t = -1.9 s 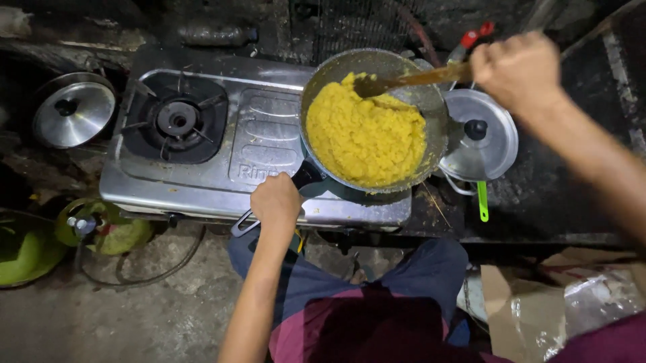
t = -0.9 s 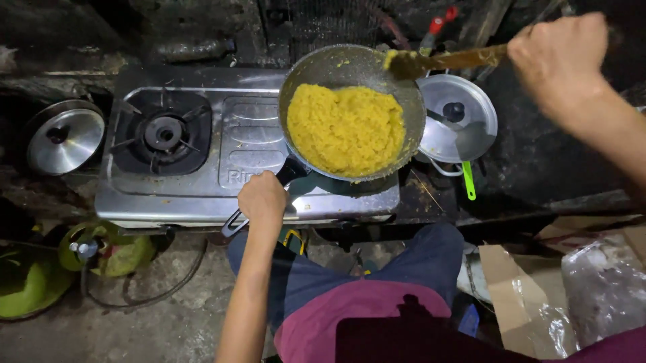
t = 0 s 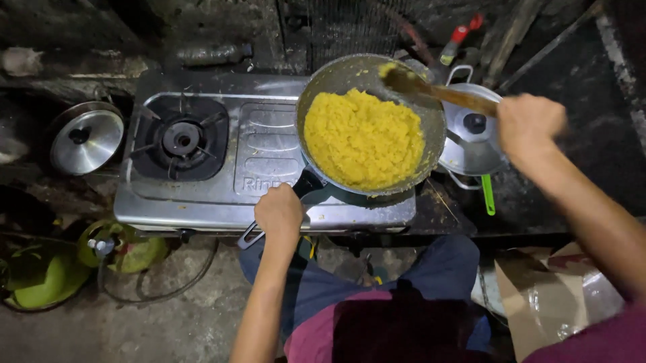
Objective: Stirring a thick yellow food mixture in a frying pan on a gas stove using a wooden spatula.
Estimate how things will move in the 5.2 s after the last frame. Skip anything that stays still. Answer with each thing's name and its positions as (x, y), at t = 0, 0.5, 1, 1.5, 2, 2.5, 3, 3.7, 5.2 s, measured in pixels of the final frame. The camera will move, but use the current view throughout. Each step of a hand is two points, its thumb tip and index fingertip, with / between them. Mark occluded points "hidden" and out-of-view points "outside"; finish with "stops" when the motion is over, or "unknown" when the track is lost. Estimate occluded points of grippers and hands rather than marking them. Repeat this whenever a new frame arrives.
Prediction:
wooden spatula: (452, 97) (456, 108) (470, 158) (409, 185) (399, 170) (409, 171) (458, 145) (440, 188) (395, 186)
right hand: (517, 117)/(509, 123) (541, 115)/(540, 120) (514, 177)/(529, 163) (435, 214)/(447, 210) (428, 214)/(434, 220) (414, 218)/(412, 231) (506, 193)/(525, 198) (488, 206)/(501, 207) (392, 233)/(400, 247)

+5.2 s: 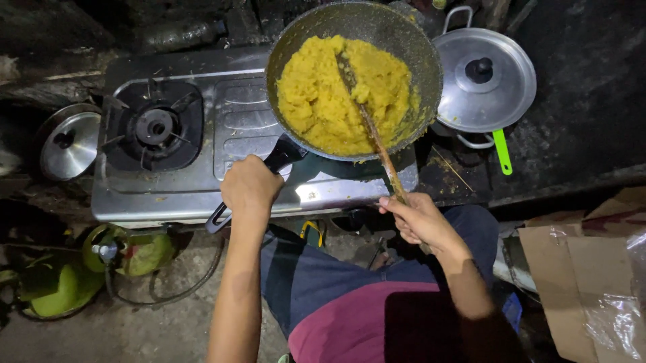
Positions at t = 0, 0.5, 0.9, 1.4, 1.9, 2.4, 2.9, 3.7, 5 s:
wooden spatula: (378, 144) (393, 135) (409, 130) (420, 128) (490, 68) (434, 108) (420, 115) (419, 116) (449, 125)
thick yellow food mixture: (343, 96) (343, 94) (340, 96) (339, 96) (337, 97) (333, 97) (337, 96) (339, 94) (331, 99)
left hand: (266, 178)/(258, 175) (270, 179)/(260, 175) (264, 178)/(260, 174) (272, 178)/(261, 172) (278, 179)/(261, 174) (273, 180)/(263, 174) (272, 176)/(260, 174) (275, 175)/(260, 175) (282, 178)/(262, 174)
right hand: (381, 200)/(391, 215) (409, 198)/(414, 201) (449, 186)/(459, 177) (469, 184)/(478, 173) (558, 95)/(593, 109) (481, 126)/(497, 117) (455, 141)/(468, 135) (461, 144)/(470, 132) (500, 152)/(521, 140)

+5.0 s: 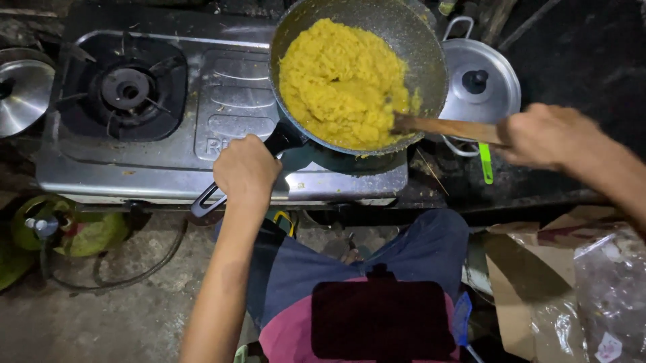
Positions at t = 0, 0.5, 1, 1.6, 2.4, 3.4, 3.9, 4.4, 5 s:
wooden spatula: (452, 128) (414, 134) (390, 122) (392, 120) (491, 89) (374, 139) (381, 116) (411, 117) (483, 104)
thick yellow food mixture: (343, 84) (344, 80) (345, 80) (349, 83) (353, 83) (343, 76) (347, 79) (352, 80) (353, 69)
left hand: (276, 162)/(254, 154) (273, 160)/(253, 157) (267, 162)/(252, 155) (263, 160)/(251, 156) (267, 163)/(250, 161) (264, 162)/(255, 159) (263, 161)/(256, 158) (267, 163)/(251, 158) (262, 161)/(251, 160)
right hand: (498, 159)/(518, 150) (438, 163)/(464, 164) (430, 170)/(444, 172) (400, 168)/(397, 182) (556, 96)/(561, 110) (404, 180)/(416, 180) (397, 180)/(402, 189) (421, 180)/(427, 191) (554, 125)/(549, 138)

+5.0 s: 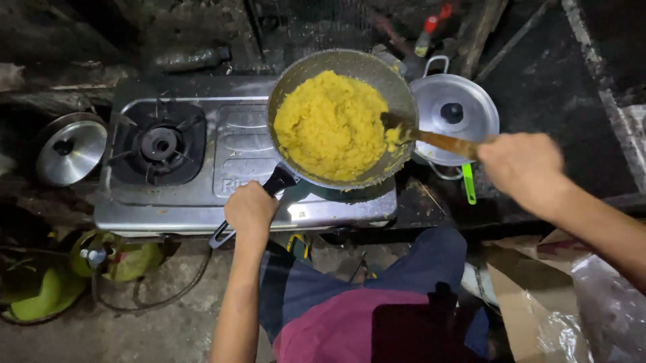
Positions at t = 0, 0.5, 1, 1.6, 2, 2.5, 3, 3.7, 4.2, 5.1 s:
wooden spatula: (444, 142) (390, 163) (357, 157) (399, 139) (387, 170) (437, 147) (382, 174) (361, 176) (361, 188) (404, 163)
right hand: (502, 158)/(502, 168) (415, 192)/(428, 187) (379, 205)/(393, 210) (423, 186)/(442, 191) (433, 202)/(437, 204) (497, 151)/(503, 165) (404, 204)/(416, 196) (381, 210)/(367, 222) (388, 234)/(358, 228) (431, 217)/(439, 202)

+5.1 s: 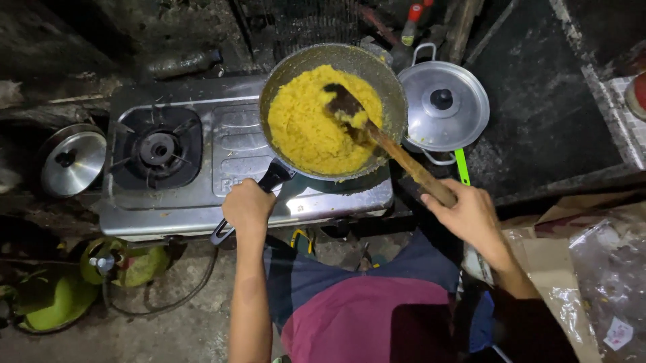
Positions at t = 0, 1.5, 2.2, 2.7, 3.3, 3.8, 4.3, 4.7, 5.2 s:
wooden spatula: (394, 150) (425, 138) (397, 129) (393, 145) (437, 126) (407, 135) (407, 119) (438, 116) (409, 109)
right hand: (423, 201)/(430, 186) (470, 165)/(482, 153) (423, 157)/(434, 152) (424, 180)/(430, 168) (494, 155)/(491, 160) (442, 161)/(447, 167) (446, 147)/(452, 136) (503, 150)/(516, 138) (461, 123)/(461, 130)

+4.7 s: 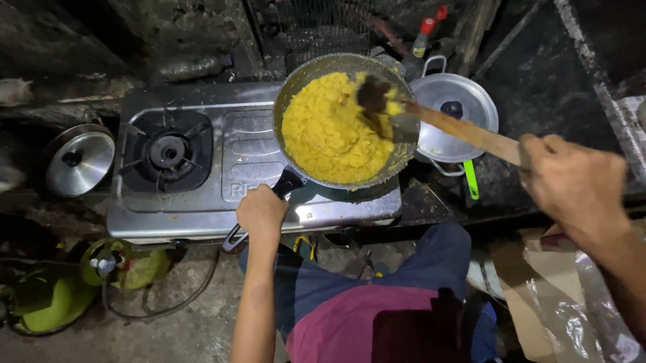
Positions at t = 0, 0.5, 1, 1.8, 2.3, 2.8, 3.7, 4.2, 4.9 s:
wooden spatula: (454, 127) (423, 119) (421, 110) (382, 167) (460, 141) (397, 175) (374, 176) (365, 154) (404, 170)
right hand: (519, 163)/(534, 151) (474, 135)/(474, 142) (464, 120)/(460, 109) (427, 204)/(429, 180) (525, 167)/(535, 158) (440, 200)/(446, 197) (394, 206)/(395, 200) (391, 201)/(389, 208) (443, 213)/(452, 195)

